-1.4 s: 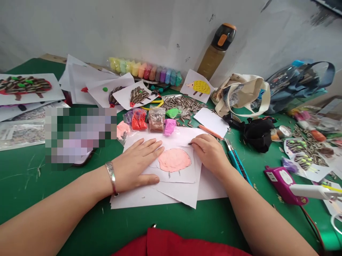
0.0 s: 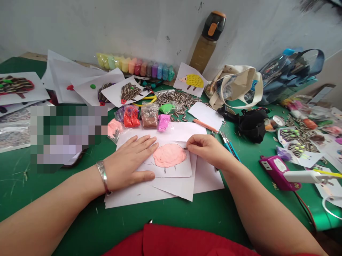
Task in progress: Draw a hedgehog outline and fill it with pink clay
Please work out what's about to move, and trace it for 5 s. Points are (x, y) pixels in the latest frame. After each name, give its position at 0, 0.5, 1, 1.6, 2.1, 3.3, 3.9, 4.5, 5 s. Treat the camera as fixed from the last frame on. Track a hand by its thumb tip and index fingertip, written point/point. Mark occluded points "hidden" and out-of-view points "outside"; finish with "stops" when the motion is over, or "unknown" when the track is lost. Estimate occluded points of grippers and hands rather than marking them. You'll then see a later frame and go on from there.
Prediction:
small dark sunflower seed: (185, 148) (185, 150) (184, 149) (186, 148) (178, 157) hidden hidden hidden hidden
right hand: (191, 149)/(187, 151) (192, 149)/(188, 152) (192, 150)/(188, 152) (191, 149)/(188, 151) (185, 155)/(181, 158) (173, 162)/(165, 155) (164, 173)/(160, 163) (164, 169)/(162, 154) (164, 166)/(161, 151)

